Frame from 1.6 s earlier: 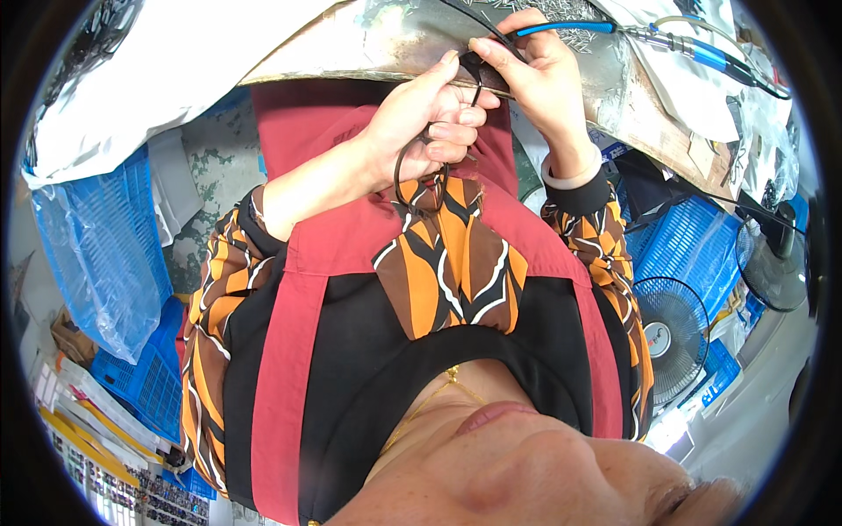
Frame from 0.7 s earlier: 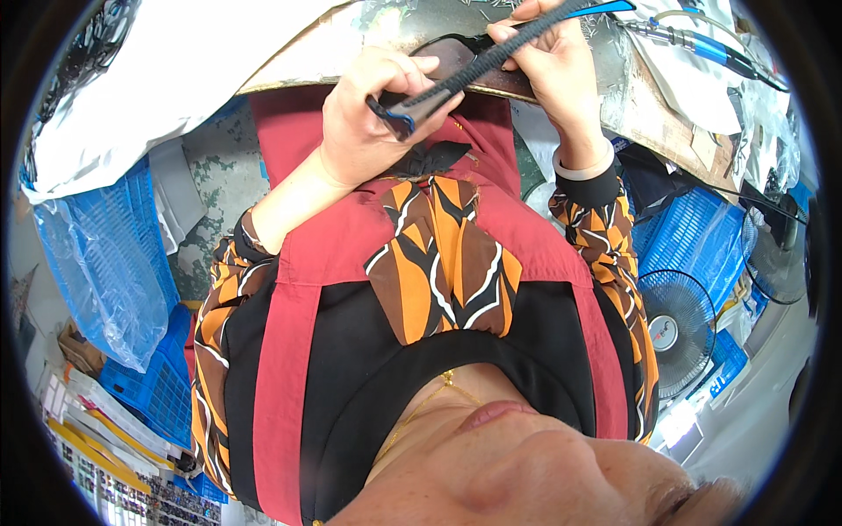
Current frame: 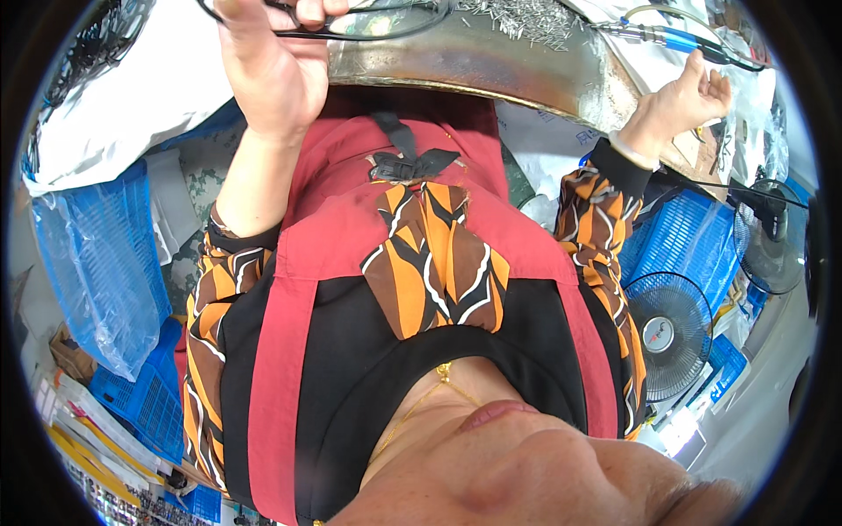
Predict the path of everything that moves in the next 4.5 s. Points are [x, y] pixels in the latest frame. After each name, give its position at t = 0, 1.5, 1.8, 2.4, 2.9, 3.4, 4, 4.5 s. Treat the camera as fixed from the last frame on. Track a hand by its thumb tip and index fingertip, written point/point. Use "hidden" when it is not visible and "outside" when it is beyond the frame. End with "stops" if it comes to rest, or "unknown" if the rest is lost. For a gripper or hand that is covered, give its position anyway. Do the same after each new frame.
blue and black electric screwdriver: [680, 41] [625, 49] [599, 19] outside outside [651, 18] [673, 31] [673, 31]
black glasses frame: [316, 21] [419, 132] [413, 129] [374, 77] [377, 76] [264, 74] [218, 13] [218, 13]
black and blue temple arm: hidden [266, 113] [266, 109] [447, 211] [456, 210] [286, 122] outside outside
black and blue temple arm: hidden [420, 25] [419, 22] [493, 87] [488, 91] hidden hidden hidden
left hand: outside [450, 68]/[472, 99] [444, 66]/[464, 97] [403, 86]/[400, 69] [404, 91]/[401, 80] [300, 25]/[274, 19] unknown
right hand: [688, 48]/[717, 65] outside outside outside outside outside outside outside

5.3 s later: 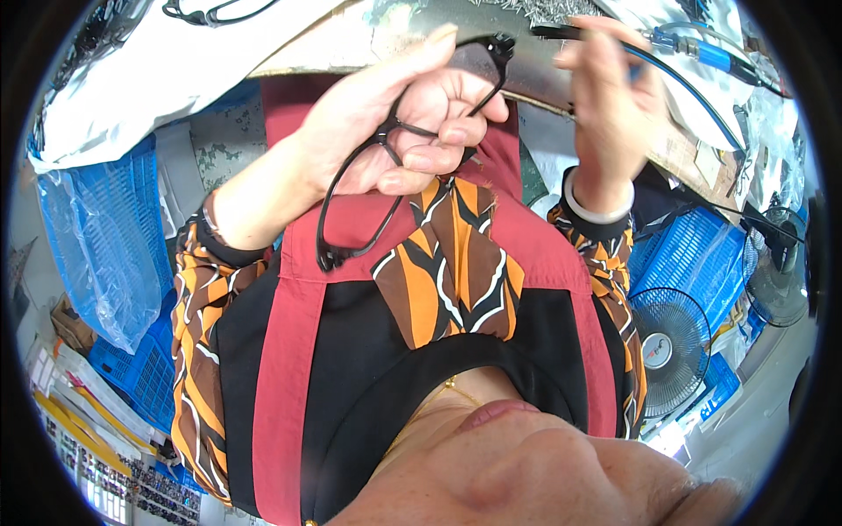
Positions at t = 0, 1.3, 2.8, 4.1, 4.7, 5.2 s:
blue and black electric screwdriver: [712, 57] [712, 57] [712, 57] [719, 121] [706, 123] [665, 94]
black glasses frame: [389, 129] [392, 71] [300, 26] [444, 167] stops
black and blue temple arm: [651, 62] [454, 125] outside [269, 126] [273, 125] [263, 125]
black and blue temple arm: hidden [663, 77] hidden [462, 41] [464, 48] [467, 53]
left hand: [433, 21]/[493, 107] [355, 4]/[407, 18] [267, 29]/outside [489, 102]/[507, 136] [493, 103]/[511, 140] [488, 100]/[502, 137]
right hand: [581, 29]/[568, 6] [596, 13]/[583, 18] [517, 10]/outside [714, 61]/[712, 45] [703, 69]/[709, 44] [617, 32]/[658, 22]

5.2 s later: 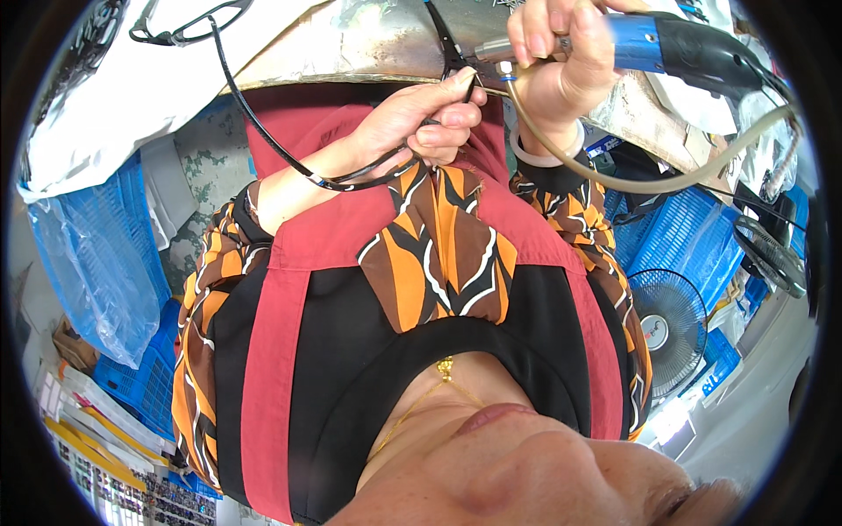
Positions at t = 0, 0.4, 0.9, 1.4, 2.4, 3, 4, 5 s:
blue and black electric screwdriver: [635, 43] [627, 22] [646, 17] [660, 15] [684, 52] [702, 51] stops
black glasses frame: [421, 135] [379, 38] [386, 84] [384, 84] [342, 87] [159, 198] [177, 19] [177, 19]
black and blue temple arm: [241, 105] [397, 148] [454, 225] [457, 220] hidden [72, 126] hidden hidden
black and blue temple arm: [438, 22] [525, 139] [516, 107] [519, 104] [496, 55] [224, 87] hidden hidden
left hand: [462, 65]/[478, 101] outside [418, 103]/[419, 92] [424, 109]/[422, 92] [391, 208]/[375, 82] [208, 178]/[184, 186] outside unknown
right hand: outside outside outside outside [663, 33]/[653, 8] unknown

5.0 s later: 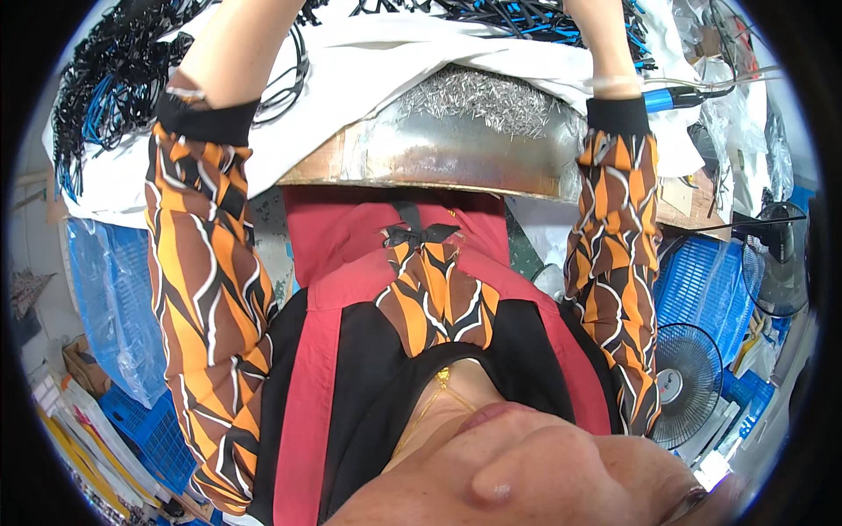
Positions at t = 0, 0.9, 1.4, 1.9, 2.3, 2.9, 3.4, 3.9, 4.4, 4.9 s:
blue and black electric screwdriver: [658, 100] [658, 100] [658, 100] [658, 100] [658, 100] [658, 100] [658, 100] [654, 98] [595, 90] [595, 122]
black glasses frame: hidden [428, 208] [432, 207] [404, 166] [411, 176] [421, 187] [357, 123] [376, 136] [429, 219] [433, 214]
black and blue temple arm: hidden [521, 126] [479, 124] [376, 159] [466, 157] [486, 177] [283, 81] [300, 139] [314, 183] [314, 181]
black and blue temple arm: hidden [503, 116] [517, 125] [531, 134] [523, 119] [485, 127] [473, 127] [460, 127] [447, 126] [438, 128]
right hand: outside [467, 119]/[475, 113] [458, 121]/[461, 122] [502, 106]/[500, 106] [480, 115]/[486, 105] [473, 111]/[482, 104] [504, 110]/[505, 94] [632, 84]/[638, 80] [574, 50]/[575, 48] [568, 85]/[550, 99]

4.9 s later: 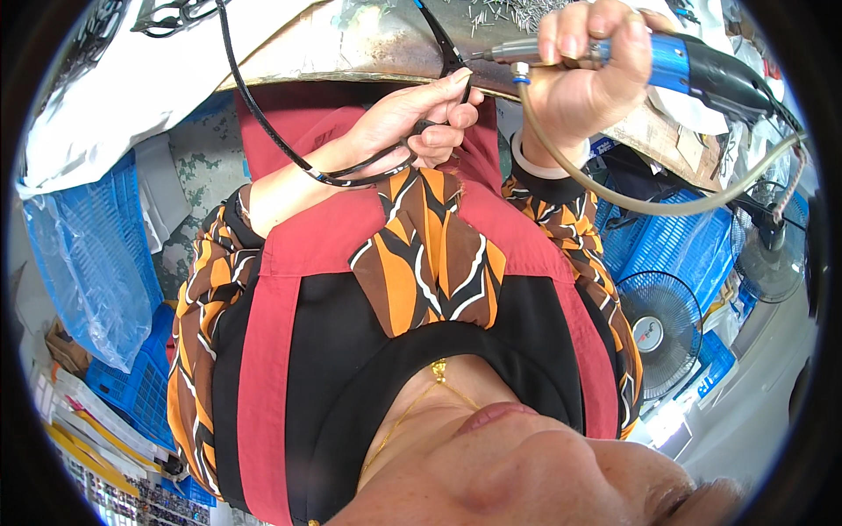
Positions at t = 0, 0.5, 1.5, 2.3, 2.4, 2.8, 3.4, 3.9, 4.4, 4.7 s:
blue and black electric screwdriver: [667, 63] [662, 73] [636, 21] [625, 12] [609, 8] [666, 57] [707, 64] stops
black glasses frame: [414, 134] [417, 139] [380, 90] [379, 96] [382, 98] [360, 104] [177, 84] [196, 11] [170, 30] [170, 30]
black and blue temple arm: [246, 99] [240, 103] [446, 220] [456, 215] [463, 208] [485, 212] [102, 70] hidden hidden hidden
black and blue temple arm: [429, 18] [426, 19] [506, 114] [503, 114] [499, 118] [500, 80] outside hidden hidden hidden
left hand: [454, 69]/[476, 103] [456, 71]/[480, 108] [411, 101]/[419, 86] [417, 117]/[415, 108] [417, 115]/[413, 110] [413, 201]/[404, 109] [230, 64]/[202, 63] outside unknown
right hand: [644, 6]/[610, 12] [632, 5]/outside outside outside outside [646, 39]/[622, 37] outside unknown

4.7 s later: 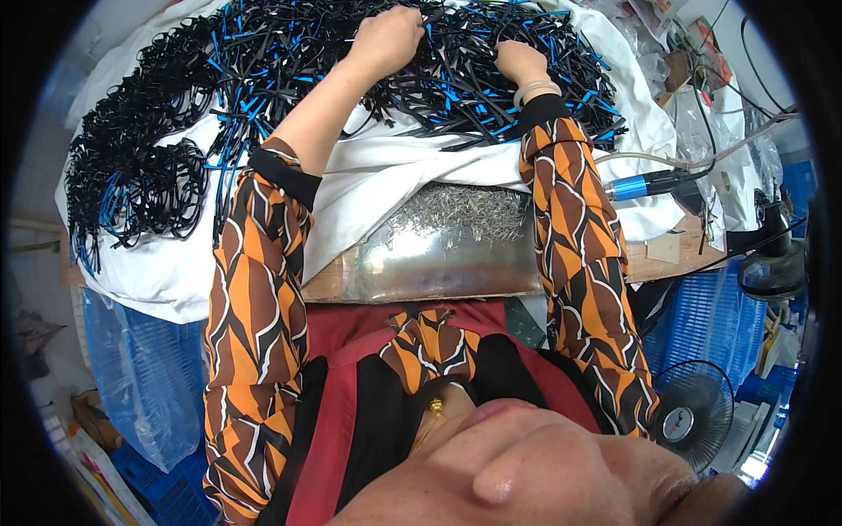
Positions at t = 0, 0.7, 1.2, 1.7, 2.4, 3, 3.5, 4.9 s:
blue and black electric screwdriver: [629, 187] [629, 187] [629, 187] [629, 187] [629, 187] [629, 187] [629, 187] [629, 152]
black glasses frame: hidden hidden hidden hidden [402, 300] [371, 284] [406, 319] [369, 248]
black and blue temple arm: hidden [516, 9] [446, 314] [534, 245] [474, 220] [449, 261] [429, 294] hidden
black and blue temple arm: hidden hidden hidden [501, 244] [508, 221] [492, 236] [493, 239] [492, 251]
left hand: [420, 32]/[411, 29] [424, 49]/[424, 32] outside unknown
right hand: [500, 58]/[500, 55] [493, 27]/[500, 22] [441, 356]/[432, 349] [467, 252]/[462, 244] [465, 214]/[475, 207] [470, 218]/[470, 214] [459, 234]/[461, 236] [622, 132]/[662, 129]

